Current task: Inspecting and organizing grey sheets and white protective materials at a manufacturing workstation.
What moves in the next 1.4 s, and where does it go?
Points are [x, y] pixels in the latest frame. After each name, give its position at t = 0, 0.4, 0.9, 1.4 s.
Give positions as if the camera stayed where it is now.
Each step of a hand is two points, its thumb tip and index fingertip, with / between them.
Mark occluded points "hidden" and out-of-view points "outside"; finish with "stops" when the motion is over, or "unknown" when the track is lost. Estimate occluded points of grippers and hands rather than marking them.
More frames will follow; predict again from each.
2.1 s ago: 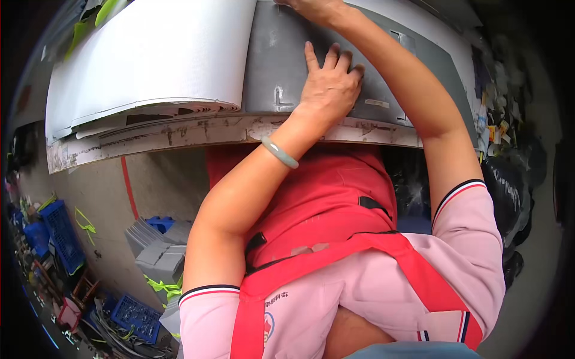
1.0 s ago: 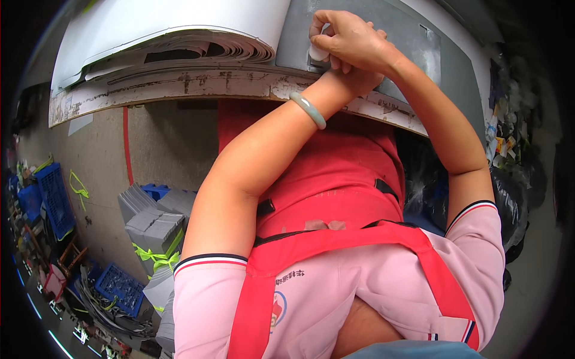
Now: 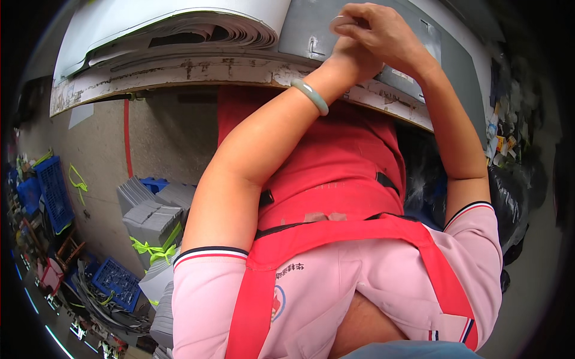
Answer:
grey template with L-shaped slots: [337, 27] [387, 40] [405, 32] [420, 49]
white tailor's chalk: [341, 24] [442, 48] hidden hidden
left hand: [390, 49]/[393, 36] [385, 50]/[384, 38] [359, 76]/[373, 61] [351, 69]/[355, 58]
right hand: [345, 29]/[341, 16] [441, 46]/[438, 46] [454, 45]/[442, 33] [458, 49]/[442, 35]

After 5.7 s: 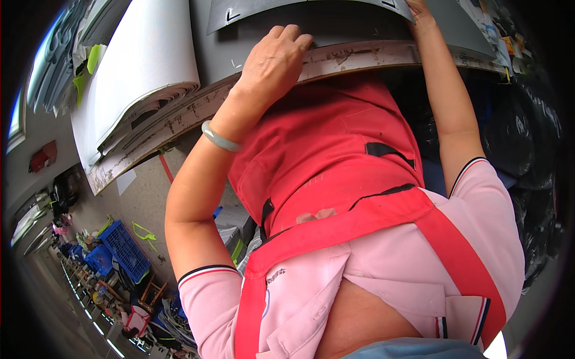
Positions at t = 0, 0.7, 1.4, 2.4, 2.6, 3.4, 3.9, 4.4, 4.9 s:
grey template with L-shaped slots: [310, 2] outside outside [310, 9] [309, 10] [297, 13] [296, 14] [293, 9] [294, 9]
grey sheet with white backing: [337, 22] [264, 12] [144, 69] [143, 64] stops
left hand: [294, 53]/[307, 38] outside [93, 140]/[98, 144] [278, 51]/[275, 45] [276, 49]/[274, 45] [263, 63]/[258, 50] [261, 63]/[259, 54] [258, 65]/[254, 57] [259, 63]/[255, 56]

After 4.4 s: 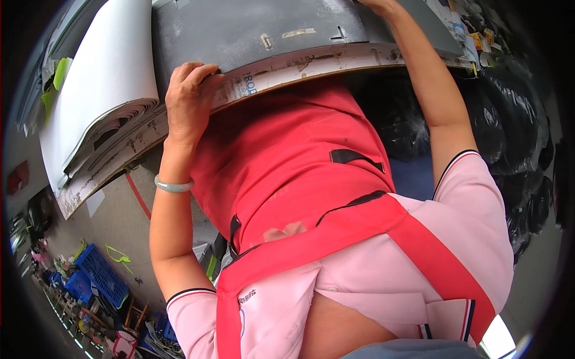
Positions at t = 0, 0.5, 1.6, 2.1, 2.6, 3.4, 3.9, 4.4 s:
grey template with L-shaped slots: [256, 16] [258, 17] [284, 12] stops
white tailor's chalk: hidden hidden [338, 33] [354, 34] outside outside outside outside
left hand: [218, 77]/[214, 68] [219, 74]/[215, 67] [275, 21]/[269, 19] [272, 19]/[267, 18] [274, 26]/[273, 9] [274, 25]/[272, 9] [280, 24]/[277, 8] [281, 23]/[277, 8]
right hand: outside outside [340, 34]/[342, 32] [345, 29]/[346, 25] outside outside outside outside

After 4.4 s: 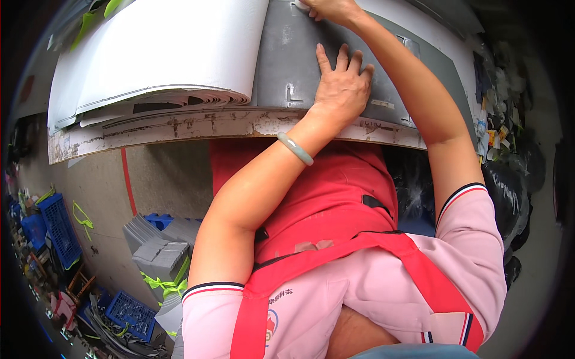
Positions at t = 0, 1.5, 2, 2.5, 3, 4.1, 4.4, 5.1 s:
grey template with L-shaped slots: [314, 56] [314, 56] [314, 56] [362, 71] [419, 75] [427, 97] [417, 93] [414, 98]
white tailor's chalk: [302, 4] [297, 88] [422, 60] [433, 57] [435, 63] hidden hidden hidden
left hand: [366, 81]/[368, 66] [372, 84]/[370, 59] [376, 73]/[371, 58] [388, 93]/[402, 82] [347, 107]/[349, 99] [330, 102]/[336, 97] [326, 102]/[328, 98] [331, 103]/[332, 100]
right hand: outside [308, 68]/[322, 56] [423, 55]/[421, 54] [434, 59]/[426, 52] [438, 64]/[422, 53] [444, 72]/[432, 61] [436, 65]/[424, 55] [439, 66]/[424, 55]

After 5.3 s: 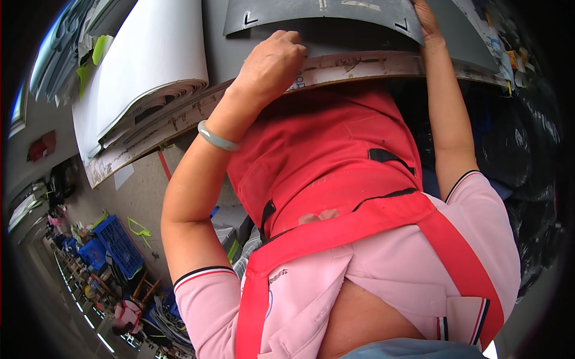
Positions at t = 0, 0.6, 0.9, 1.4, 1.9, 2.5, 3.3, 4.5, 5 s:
grey template with L-shaped slots: [322, 5] outside outside outside outside [297, 12] [306, 19] [300, 16] [333, 12]
white tailor's chalk: hidden hidden hidden [443, 12] [435, 2] outside outside hidden outside
grey sheet with white backing: [341, 36] [341, 36] [319, 29] [259, 51] [145, 64] [152, 62] stops
left hand: [299, 56]/[300, 53] [309, 49]/[326, 38] [416, 34]/[423, 26] outside [94, 130]/[95, 144] [265, 62]/[258, 51] [265, 66]/[262, 59] [268, 61]/[264, 55] [332, 22]/[327, 17]
right hand: outside outside outside [453, 19]/[435, 6] [438, 5]/outside outside outside outside outside

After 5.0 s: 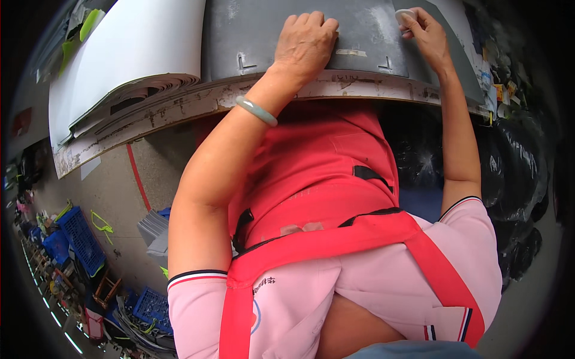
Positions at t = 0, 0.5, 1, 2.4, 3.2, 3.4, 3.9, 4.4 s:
white tailor's chalk: [404, 16] [386, 61] [398, 65] outside outside outside [257, 47] [256, 46]
left hand: [336, 35]/[331, 29] [337, 32]/[338, 19] stops
right hand: [404, 19]/[402, 18] [389, 65]/[387, 60] [395, 61]/[394, 53] outside outside outside [249, 39]/[256, 39] [254, 56]/[258, 49]

